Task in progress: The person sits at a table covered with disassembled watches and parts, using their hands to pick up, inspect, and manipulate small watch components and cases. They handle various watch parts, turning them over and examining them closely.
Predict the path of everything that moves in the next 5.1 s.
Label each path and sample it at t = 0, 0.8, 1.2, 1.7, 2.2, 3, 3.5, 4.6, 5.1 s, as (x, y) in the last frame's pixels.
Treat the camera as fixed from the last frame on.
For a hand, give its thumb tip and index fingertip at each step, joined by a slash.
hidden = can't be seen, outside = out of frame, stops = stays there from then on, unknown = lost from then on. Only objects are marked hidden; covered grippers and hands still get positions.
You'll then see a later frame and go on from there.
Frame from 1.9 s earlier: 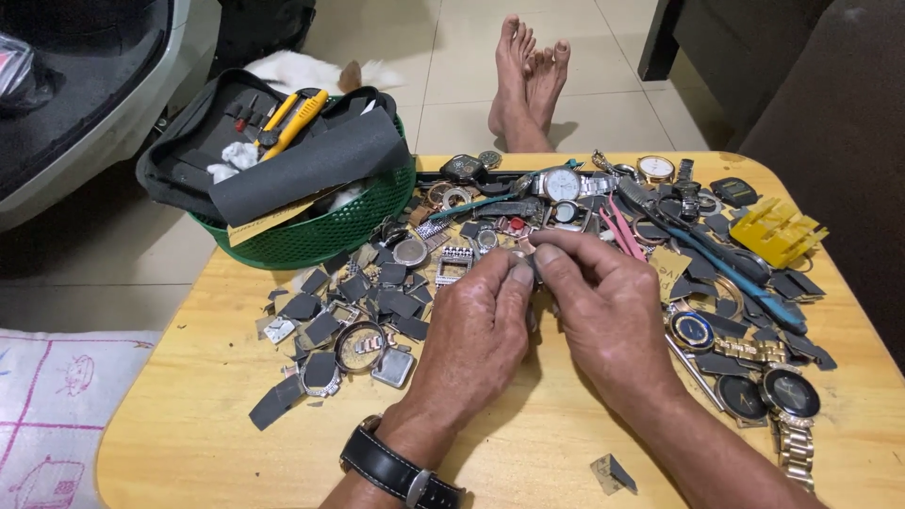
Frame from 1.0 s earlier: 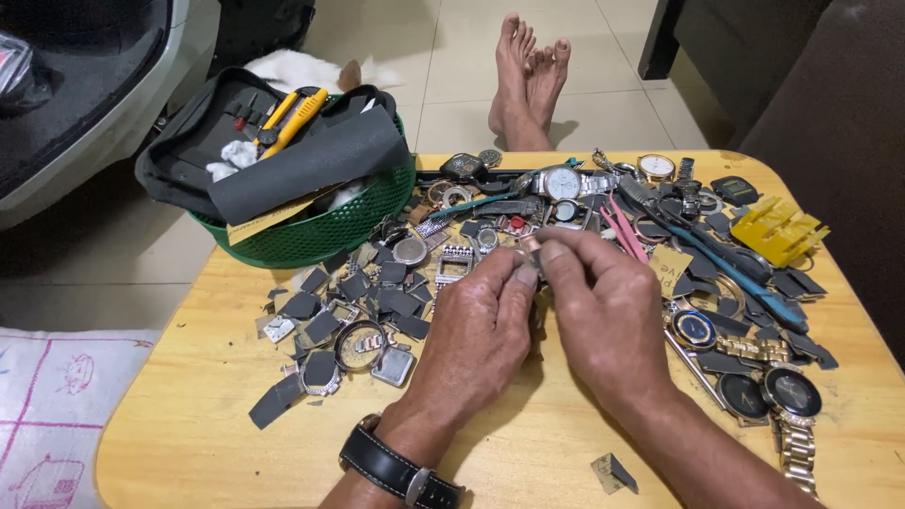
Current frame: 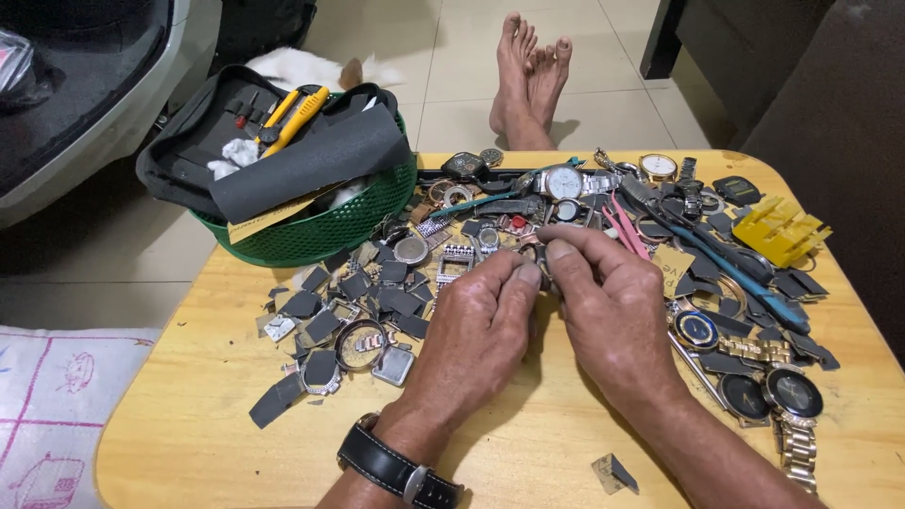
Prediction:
small metal watch case: (542, 276) (541, 266) (549, 263) (562, 266) (575, 274) (560, 271) (558, 272) (562, 292) (549, 289)
small folded sandpaper piece: (543, 259) (537, 252) (545, 248) (562, 251) (574, 249) (557, 255) (558, 259) (552, 272) (548, 271)
left hand: (528, 274)/(542, 297) (529, 268)/(540, 298) (534, 278)/(539, 312) (549, 270)/(563, 248) (565, 281)/(565, 302) (543, 267)/(548, 236) (539, 277)/(558, 271) (554, 302)/(562, 315) (543, 290)/(555, 279)
right hand: (555, 256)/(541, 232) (549, 250)/(540, 229) (556, 242)/(548, 227) (575, 253)/(563, 233) (584, 244)/(577, 223) (568, 249)/(559, 236) (572, 259)/(566, 243) (560, 264)/(555, 249) (558, 267)/(552, 253)

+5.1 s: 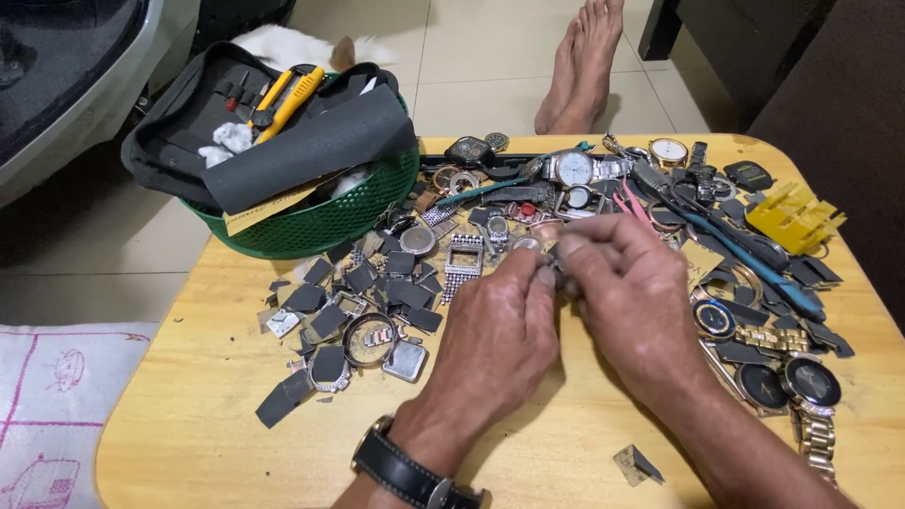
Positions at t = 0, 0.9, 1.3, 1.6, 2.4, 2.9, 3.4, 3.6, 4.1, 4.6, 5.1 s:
small metal watch case: (557, 276) (554, 273) (561, 274) (564, 271) (558, 268) (554, 270) (536, 270) (546, 273) (551, 268) (556, 273) (557, 274)
left hand: (551, 276)/(563, 265) (547, 280)/(562, 282) (554, 283)/(568, 303) (559, 280)/(565, 297) (551, 277)/(554, 304) (547, 277)/(552, 291) (522, 258)/(546, 289) (535, 256)/(546, 296) (534, 266)/(553, 299) (544, 274)/(557, 310) (544, 276)/(554, 315)

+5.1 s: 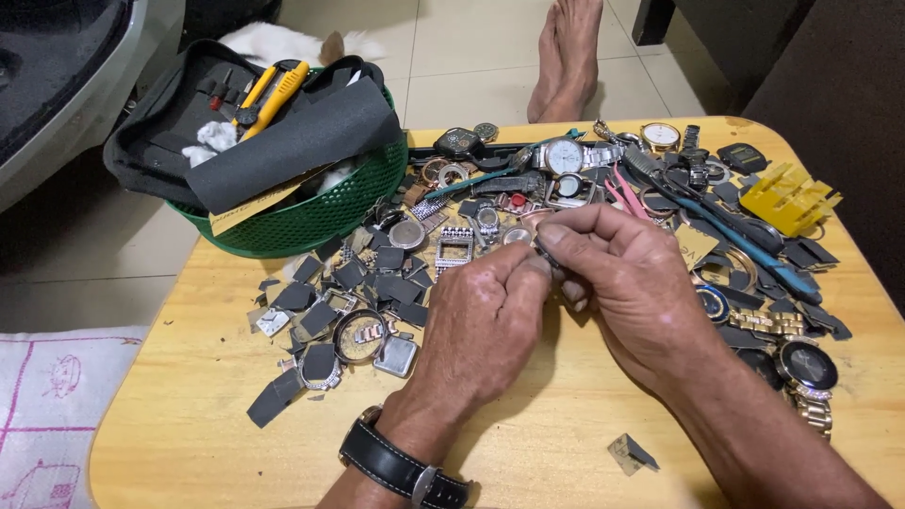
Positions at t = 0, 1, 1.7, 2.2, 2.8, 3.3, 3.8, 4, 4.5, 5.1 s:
left hand: (533, 266)/(546, 305) (535, 269)/(545, 280) (530, 264)/(551, 257) (532, 263)/(546, 274) (534, 266)/(555, 263) (535, 270)/(556, 259) (543, 271)/(558, 280) (533, 266)/(552, 264) (532, 262)/(554, 246) (541, 272)/(555, 278)

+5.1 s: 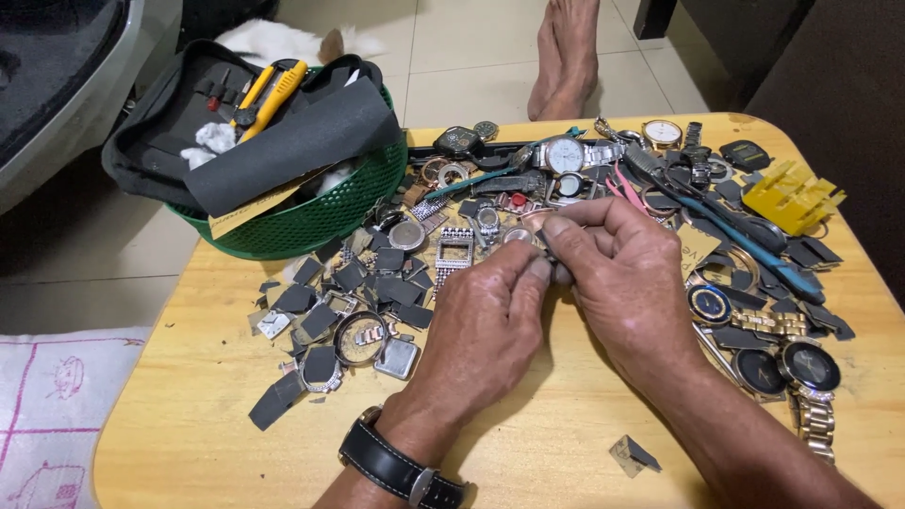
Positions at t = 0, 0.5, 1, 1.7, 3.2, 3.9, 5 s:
left hand: (543, 272)/(557, 278) (544, 272)/(552, 289) (535, 265)/(554, 274) (530, 251)/(542, 275) (532, 265)/(555, 249) (534, 264)/(548, 280) (534, 262)/(558, 245)

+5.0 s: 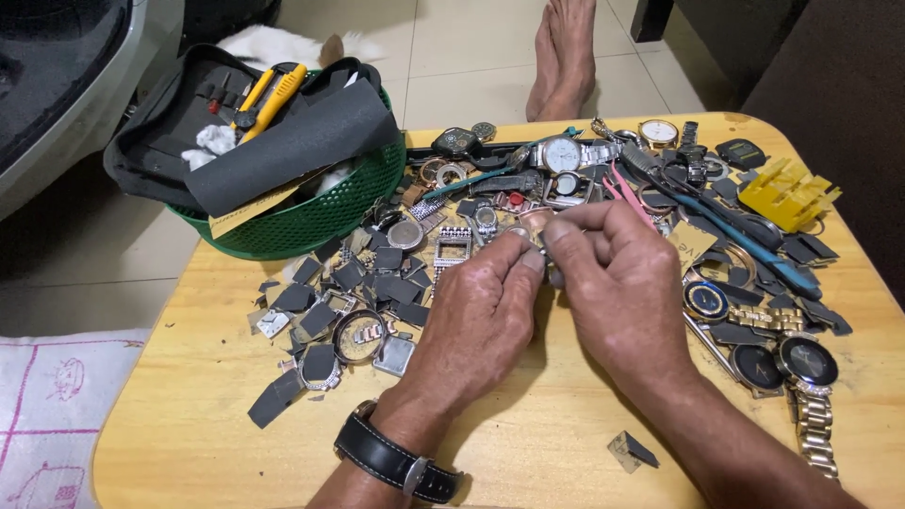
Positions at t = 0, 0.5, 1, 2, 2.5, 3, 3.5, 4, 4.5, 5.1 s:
left hand: (533, 261)/(557, 245) (536, 257)/(544, 286) (526, 254)/(549, 269) (539, 268)/(554, 279) (541, 267)/(547, 291) (536, 267)/(545, 291) (536, 265)/(549, 286) (538, 266)/(550, 279) (541, 267)/(556, 278) (540, 266)/(546, 293)

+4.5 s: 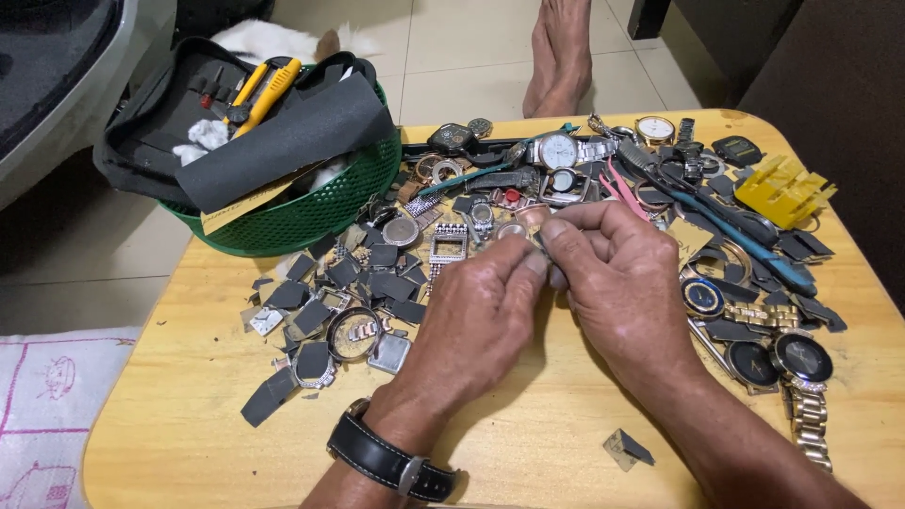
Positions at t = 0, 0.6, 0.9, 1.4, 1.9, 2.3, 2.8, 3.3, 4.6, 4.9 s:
left hand: (540, 264)/(554, 274) (538, 263)/(544, 290) (533, 262)/(544, 286) (527, 244)/(552, 252) (530, 258)/(551, 221) (534, 262)/(556, 259) (539, 266)/(550, 283) (538, 267)/(552, 277) (543, 269)/(557, 281) (538, 262)/(553, 270)
right hand: (546, 233)/(542, 226) (555, 229)/(553, 215) (552, 226)/(550, 213) (555, 229)/(553, 217) (545, 238)/(538, 231) (552, 232)/(550, 221) (550, 229)/(546, 217) (552, 221)/(543, 204) (551, 228)/(553, 213) (545, 230)/(548, 220)

